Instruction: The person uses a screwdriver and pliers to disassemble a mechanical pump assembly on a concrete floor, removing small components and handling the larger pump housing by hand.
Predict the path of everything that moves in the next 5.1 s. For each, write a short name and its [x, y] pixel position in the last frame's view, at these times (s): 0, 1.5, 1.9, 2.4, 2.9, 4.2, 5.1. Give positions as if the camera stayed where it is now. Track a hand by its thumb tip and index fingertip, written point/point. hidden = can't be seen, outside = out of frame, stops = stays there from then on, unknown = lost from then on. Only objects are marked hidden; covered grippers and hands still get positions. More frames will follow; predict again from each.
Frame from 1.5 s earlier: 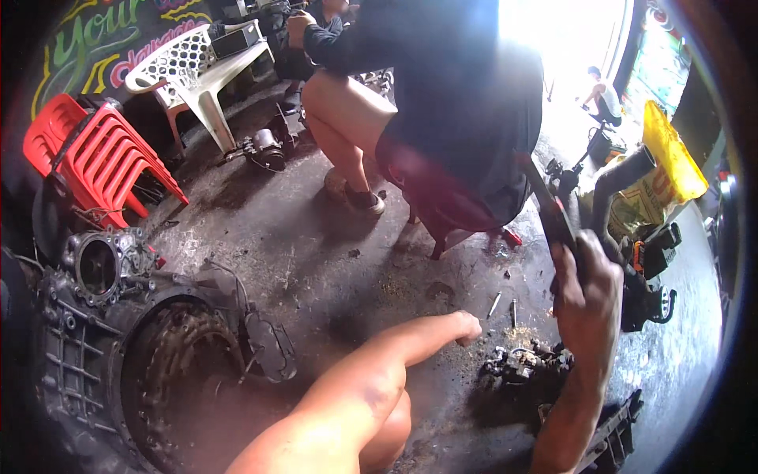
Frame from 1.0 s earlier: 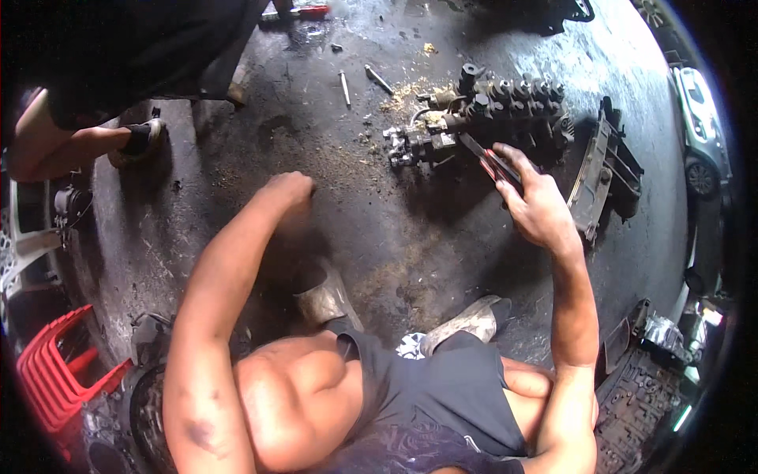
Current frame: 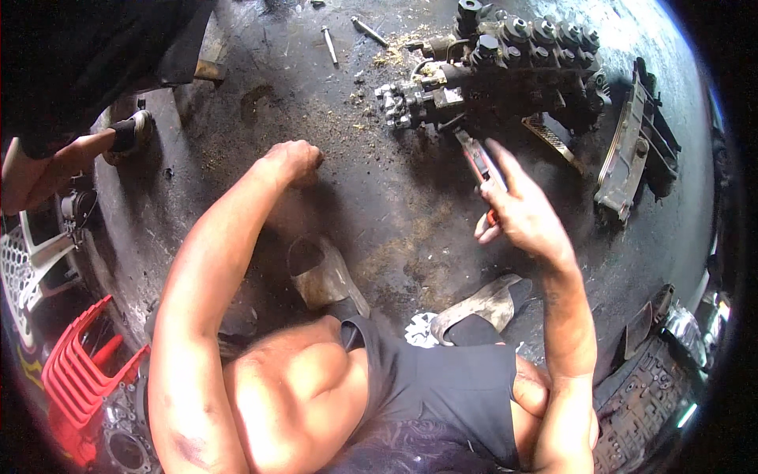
red utility knife: [483, 172] [492, 178] [488, 166] [448, 198] [457, 201] [455, 160] [507, 154]
left hand: [305, 169]/[310, 165] [307, 173]/[310, 171] [308, 172]/[313, 170] [310, 171]/[313, 169] [308, 174]/[311, 171] [389, 193]/[381, 183] [435, 136]/[423, 128]
right hand: [482, 184]/[485, 143] [492, 204]/[490, 165] [491, 191]/[483, 153] [460, 217]/[448, 184] [480, 237]/[455, 206] [465, 166]/[462, 179] [513, 167]/[523, 146]

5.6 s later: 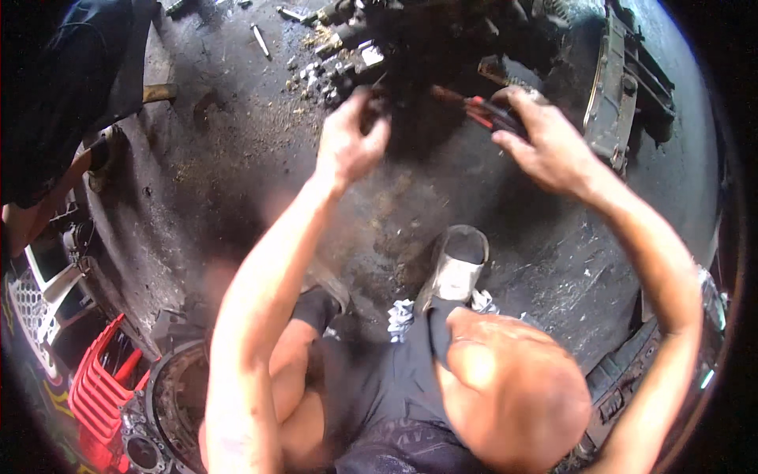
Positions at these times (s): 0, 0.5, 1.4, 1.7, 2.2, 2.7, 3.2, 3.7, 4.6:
red utility knife: [484, 113] [443, 132] [465, 127] [434, 114] [439, 113] [439, 124] [426, 125] [440, 112] [461, 99]
left hand: [385, 115]/[380, 95] [388, 123]/[385, 118] [376, 118]/[378, 113] [376, 128]/[381, 115] [377, 132]/[382, 116] [381, 134]/[385, 118] [386, 138]/[386, 117] [389, 139]/[386, 116] [381, 140]/[384, 127]
right hand: [501, 129]/[498, 97] [452, 145]/[451, 117] [464, 132]/[465, 115] [434, 111]/[440, 107] [431, 113]/[430, 102] [437, 119]/[438, 110] [434, 118]/[439, 117] [443, 114]/[446, 111] [457, 98]/[463, 90]

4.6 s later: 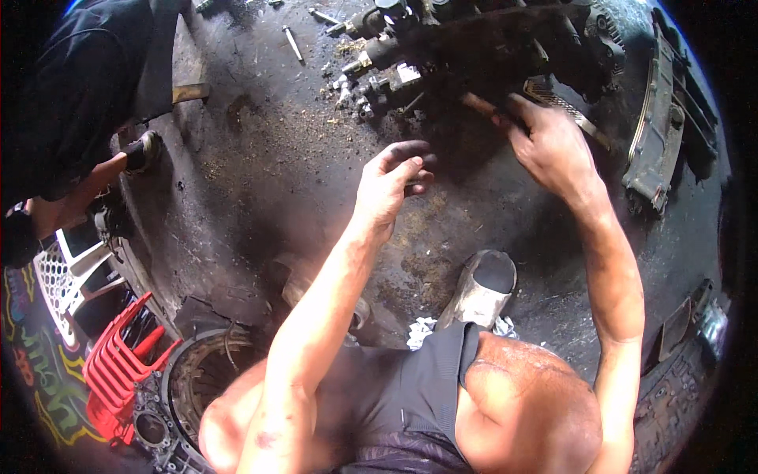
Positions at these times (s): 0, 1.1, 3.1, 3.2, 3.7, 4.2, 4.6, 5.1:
red utility knife: [503, 120] [484, 160] [521, 140] [522, 141] [528, 142] [520, 164] [532, 145] [533, 127]
left hand: [416, 157]/[421, 143] [425, 148]/[421, 129] [412, 148]/[411, 130] [413, 151]/[413, 133] [407, 143]/[400, 121] [398, 146]/[398, 131] [399, 152]/[403, 140] [400, 147]/[403, 129]
right hand: [498, 119]/[506, 109] [478, 128]/[480, 124] [460, 107]/[460, 103] [458, 115]/[458, 111] [464, 114]/[461, 105] [452, 124]/[451, 123] [460, 116]/[460, 107] [459, 105]/[461, 100]

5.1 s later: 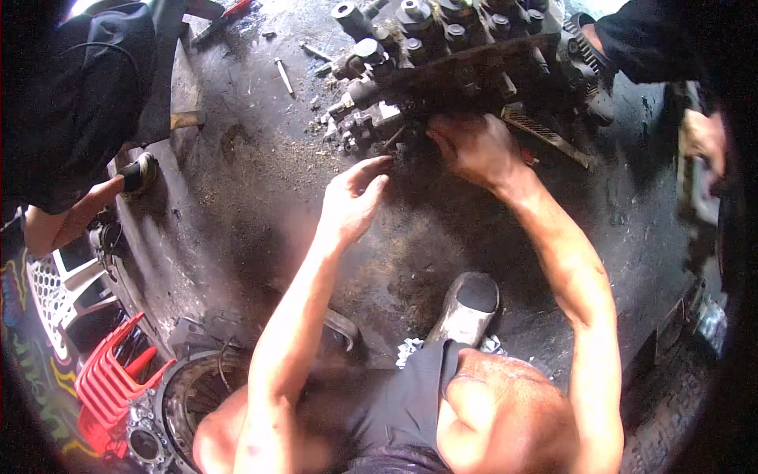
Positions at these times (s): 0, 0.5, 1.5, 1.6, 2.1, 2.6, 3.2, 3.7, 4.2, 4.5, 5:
red utility knife: [509, 152] [513, 159] [447, 133] [453, 142] [452, 127] [446, 147] [453, 164] [464, 162] [485, 176] [502, 176] [499, 183]
left hand: [384, 176]/[387, 158] [389, 175]/[389, 153] [394, 181]/[393, 162] [388, 181]/[389, 162] [392, 182]/[391, 163] [391, 178]/[389, 159] [409, 171]/[398, 154] [404, 161]/[395, 162] [410, 172]/[393, 165] [408, 168]/[398, 167] [412, 164]/[408, 163]
right hand: [439, 134]/[441, 129] [443, 152]/[443, 144] [450, 139]/[456, 129] [453, 141]/[456, 131] [438, 130]/[454, 128] [443, 140]/[452, 131] [450, 161]/[449, 151] [439, 143]/[438, 136] [438, 164]/[439, 159] [438, 147]/[440, 140] [441, 147]/[437, 137]

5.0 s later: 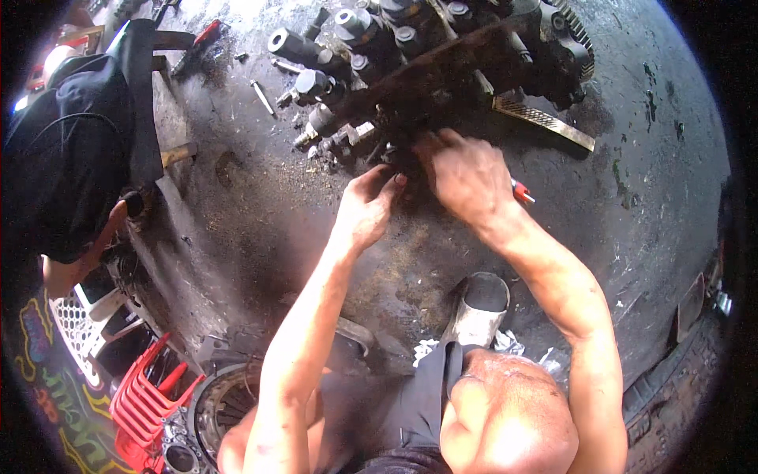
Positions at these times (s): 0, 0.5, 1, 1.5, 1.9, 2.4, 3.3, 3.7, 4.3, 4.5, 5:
red utility knife: [497, 180] [499, 179] [499, 174] [499, 170] [497, 166] [503, 171] [462, 151] [442, 163] [427, 177] hidden hidden
left hand: [402, 171]/[400, 168] [398, 175]/[397, 167] [394, 189]/[396, 177] [396, 189]/[396, 176] [395, 189]/[397, 176] [394, 204]/[398, 194] [389, 210]/[389, 196] [397, 191]/[397, 178] [400, 191]/[394, 177] [399, 186]/[389, 175] [382, 174]/[377, 171]
right hand: [430, 149]/[425, 138] [431, 154]/[424, 142] [440, 148]/[429, 134] [434, 142]/[429, 132] [436, 139]/[426, 132] [435, 145]/[438, 143] [451, 141]/[455, 138] [428, 166]/[433, 162] [429, 171]/[426, 162] [433, 160]/[428, 150] [413, 159]/[407, 150]

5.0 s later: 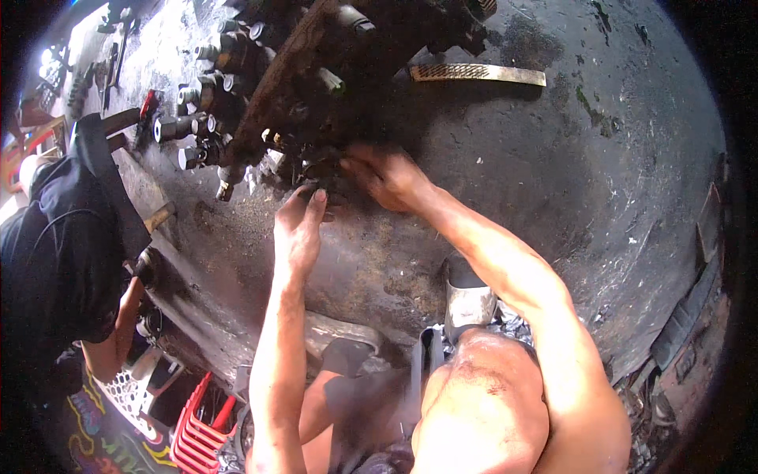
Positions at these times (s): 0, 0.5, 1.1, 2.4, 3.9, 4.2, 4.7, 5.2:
red utility knife: hidden hidden hidden [322, 135] [340, 139] [335, 145] [315, 189] [312, 147]
greasy metal injection pump assembly: [314, 83] [314, 83] [301, 68] [293, 60] [293, 65] [294, 59] [265, 59] [266, 56]
left hand: [322, 189]/[323, 185] [220, 152]/[199, 134] [220, 15]/[191, 35] [185, 6]/[180, 25] [219, 13]/[200, 47] [205, 19]/[190, 15] [184, 22]/[176, 23] [186, 19]/[179, 24]
right hand: [348, 165]/[343, 157] [369, 170]/[365, 160] [344, 150]/[342, 143] [316, 143]/[324, 138] [337, 144]/[332, 136] [328, 154]/[321, 144] [302, 153]/[295, 153] [304, 145]/[305, 141]

